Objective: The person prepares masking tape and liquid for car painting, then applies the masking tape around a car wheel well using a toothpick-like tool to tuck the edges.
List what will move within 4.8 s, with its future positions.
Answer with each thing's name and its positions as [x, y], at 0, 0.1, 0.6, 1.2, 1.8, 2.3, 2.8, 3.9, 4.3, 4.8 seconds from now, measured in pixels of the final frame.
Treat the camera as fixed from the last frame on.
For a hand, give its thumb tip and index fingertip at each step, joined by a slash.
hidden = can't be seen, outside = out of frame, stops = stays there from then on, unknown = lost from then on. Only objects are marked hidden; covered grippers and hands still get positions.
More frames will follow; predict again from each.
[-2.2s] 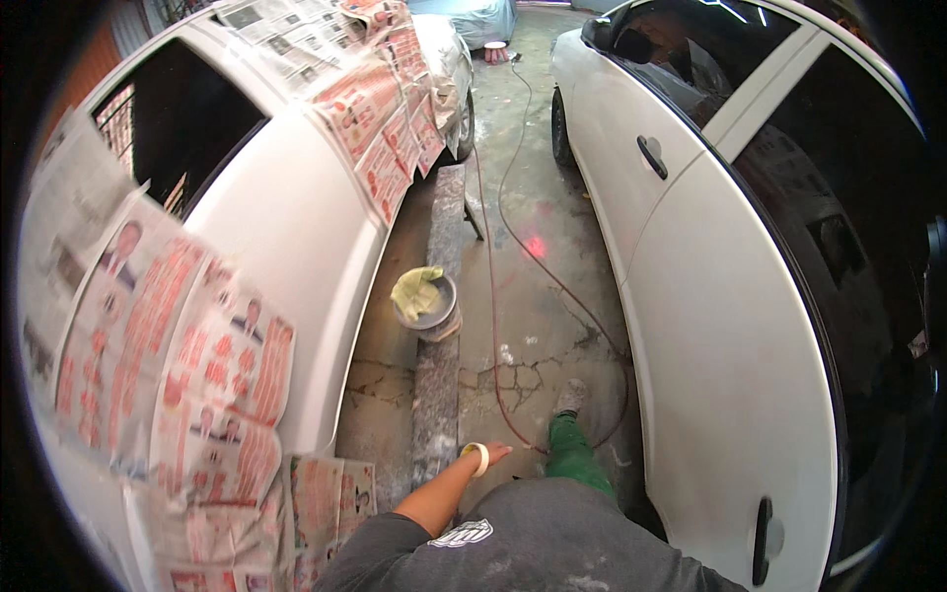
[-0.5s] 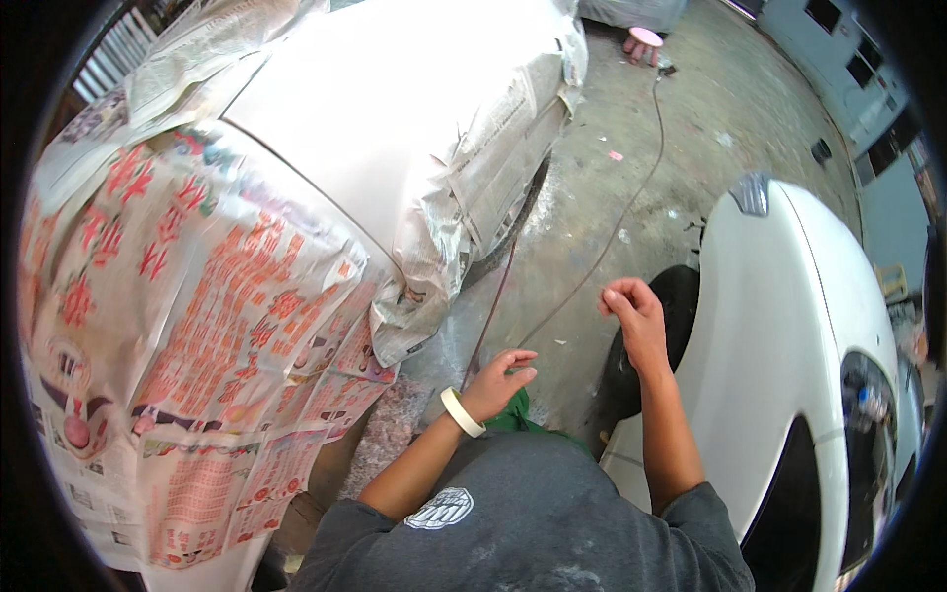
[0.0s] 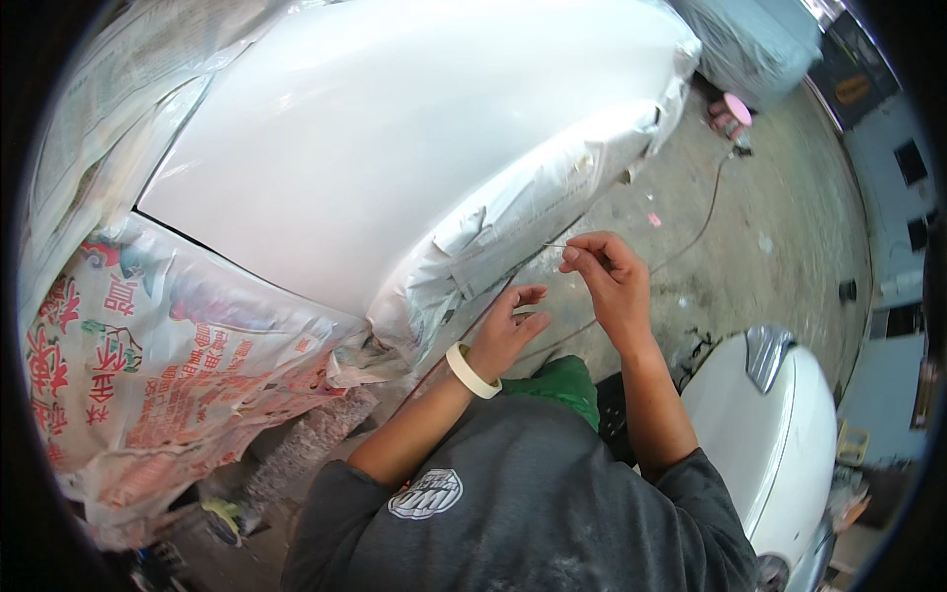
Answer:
thin wooden toothpick: [556, 246] [551, 219] [539, 193] [491, 178] [490, 168] [485, 165] [481, 163] [479, 163] [479, 172] [479, 162]
left hand: [544, 316]/[541, 291] [554, 287]/[547, 264] [558, 239]/[543, 227] [523, 216]/[523, 211] [518, 218]/[521, 207] [512, 213]/[519, 199] unknown
right hand: [571, 251]/[570, 246] [567, 225]/[567, 221] [554, 192]/[554, 190] [510, 183]/[509, 183] [510, 178]/[514, 175] [505, 175]/[508, 170] stops

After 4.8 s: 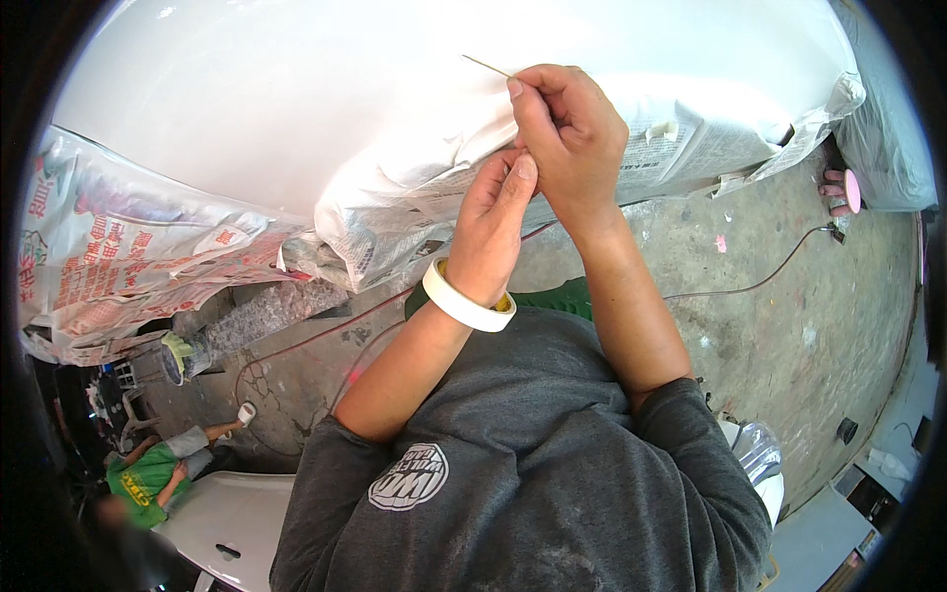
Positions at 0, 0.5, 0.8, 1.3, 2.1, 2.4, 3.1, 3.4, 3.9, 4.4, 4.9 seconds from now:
thin wooden toothpick: [488, 67] [485, 66] [473, 85] [487, 67] [470, 90] [475, 96] [484, 81] [483, 77] [483, 77] [483, 77] [468, 94]
right hand: [520, 93]/[523, 87] [518, 89]/[521, 84] [508, 95]/[511, 89] [517, 94]/[520, 88] [504, 102]/[510, 95] [511, 107]/[512, 100] [506, 113]/[514, 107] [507, 111]/[516, 105] [510, 103]/[515, 99] [506, 106]/[515, 100] [503, 112]/[503, 107]

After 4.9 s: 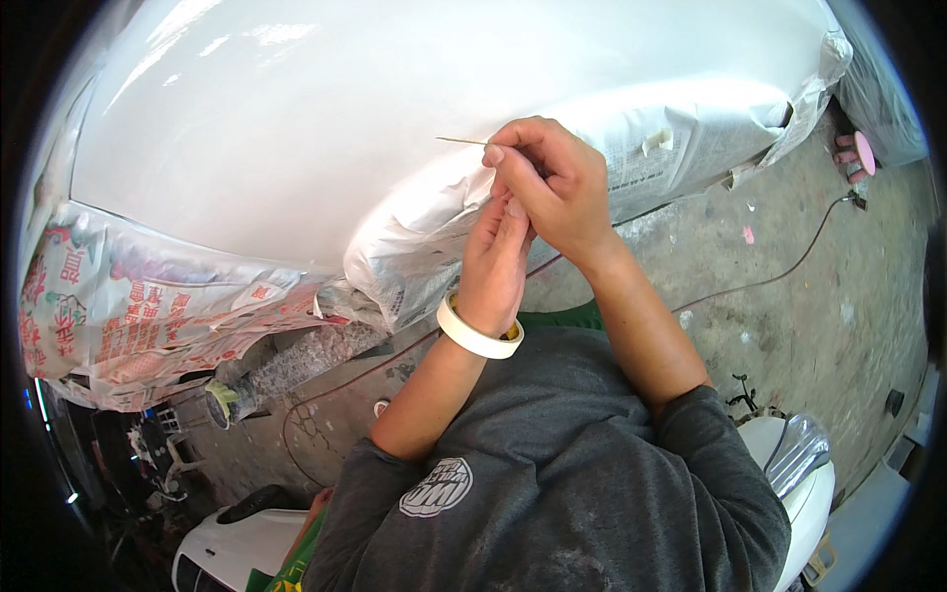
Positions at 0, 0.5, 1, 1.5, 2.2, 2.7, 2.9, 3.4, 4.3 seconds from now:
thin wooden toothpick: [463, 141] [479, 118] [473, 115] [469, 129] [475, 116] [469, 119] [456, 140] [506, 203] [615, 266]
left hand: [508, 197]/[535, 171] [512, 200]/[541, 175] [509, 198]/[539, 174] [519, 201]/[537, 173] [515, 200]/[536, 174] [514, 199]/[536, 174] [520, 202]/[537, 175] [549, 234]/[552, 202] [612, 287]/[610, 262]
right hand: [499, 152]/[498, 147] [508, 136]/[508, 135] [503, 134]/[503, 130] [500, 144]/[499, 138] [506, 136]/[508, 129] [500, 135]/[497, 133] [492, 148]/[491, 143] [545, 201]/[539, 194] [624, 271]/[623, 268]

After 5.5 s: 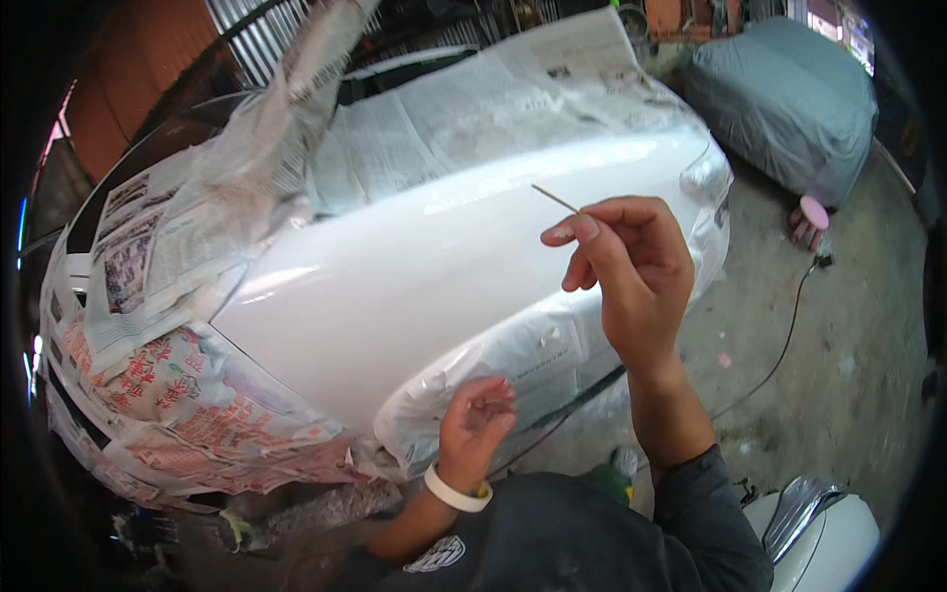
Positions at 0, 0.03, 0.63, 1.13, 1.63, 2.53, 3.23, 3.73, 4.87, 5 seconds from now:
thin wooden toothpick: [556, 198] [552, 172] [486, 414] [490, 440] [487, 486] [455, 491] [509, 464] [471, 358] [449, 343] [449, 342]
left hand: [508, 422]/[496, 385] [505, 421]/[492, 385] [486, 444]/[462, 429] [477, 466]/[472, 462] [474, 489]/[477, 474] [448, 494]/[461, 478] [499, 446]/[502, 435] [486, 398]/[497, 380] [456, 381]/[488, 369] [455, 380]/[487, 368]
right hand: [589, 226]/[592, 215] [587, 210]/[588, 200] [493, 420]/[494, 410] [493, 440]/[490, 436] [492, 479]/[491, 478] [456, 485]/[462, 486] [517, 459]/[511, 456] [488, 368]/[491, 365] [462, 355]/[468, 352] [462, 354]/[468, 351]

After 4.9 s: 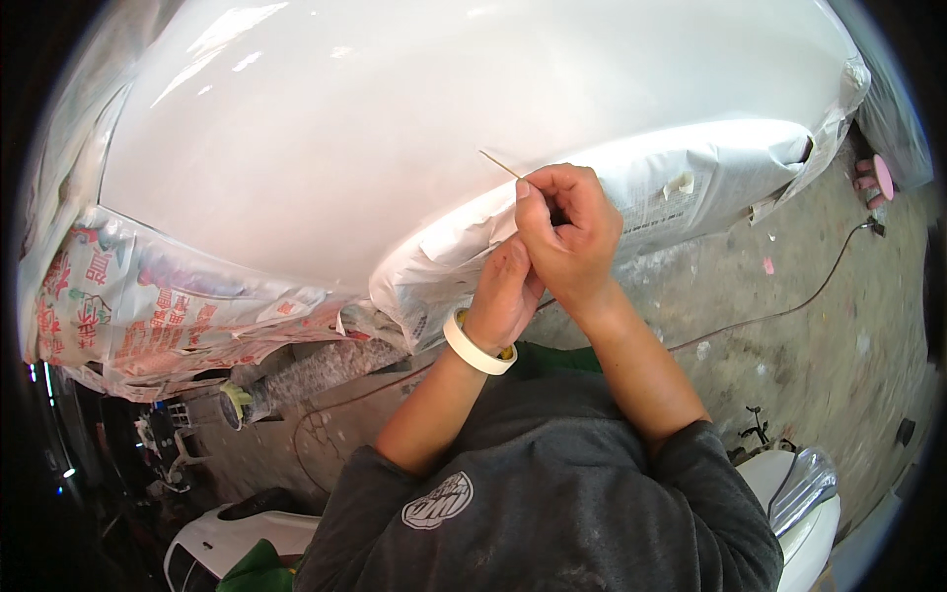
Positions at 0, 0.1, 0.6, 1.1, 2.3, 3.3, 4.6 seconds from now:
thin wooden toothpick: [500, 164] [500, 163] [497, 163] [497, 162] [497, 158] [480, 186] [640, 330]
left hand: [506, 234]/[556, 215] [504, 231]/[555, 214] [501, 234]/[553, 226] [501, 234]/[552, 223] [520, 243]/[560, 221] [538, 252]/[567, 226] [633, 342]/[641, 316]
right hand: [523, 188]/[535, 184] [522, 187]/[535, 183] [522, 187]/[531, 183] [520, 186]/[530, 182] [525, 178]/[533, 173] [514, 195]/[519, 187] [657, 333]/[644, 332]

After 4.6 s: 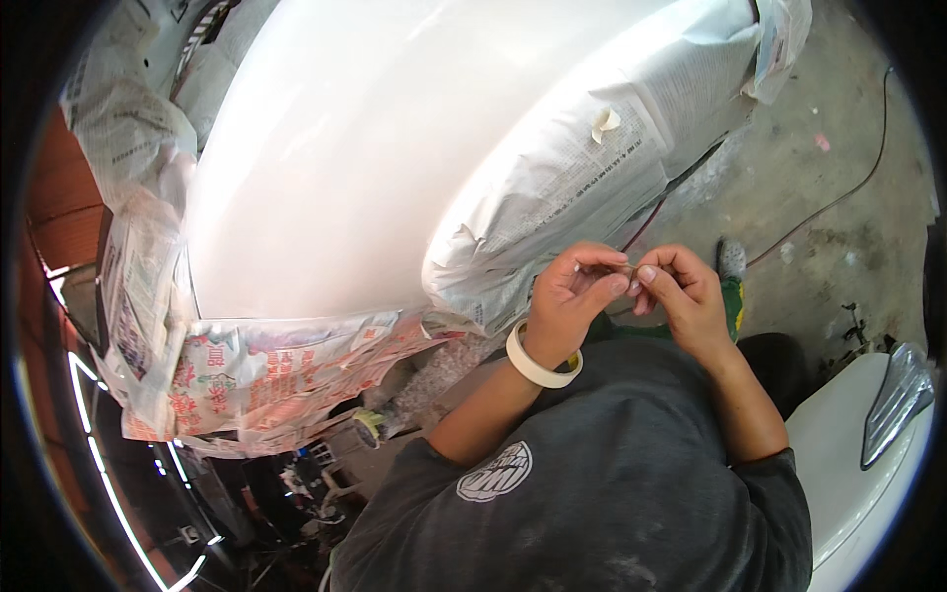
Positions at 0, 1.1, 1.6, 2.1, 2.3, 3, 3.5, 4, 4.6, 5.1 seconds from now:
thin wooden toothpick: [630, 269] hidden hidden hidden hidden hidden hidden hidden hidden [483, 208]
left hand: [620, 285]/[619, 258] [653, 292]/[657, 284] [664, 285]/[665, 278] [616, 279]/[614, 266] [604, 297]/[606, 274] [660, 297]/[656, 276] [662, 300]/[658, 278] [654, 310]/[657, 290] [623, 324]/[603, 289] [534, 237]/[544, 198]
right hand: [647, 268]/[638, 270] [661, 292]/[654, 292] [674, 284]/[674, 277] [627, 273]/[628, 268] [619, 284]/[615, 288] [636, 299]/[638, 302] [636, 305]/[638, 307] [630, 314]/[632, 316] [597, 315]/[597, 313] [503, 208]/[506, 204]

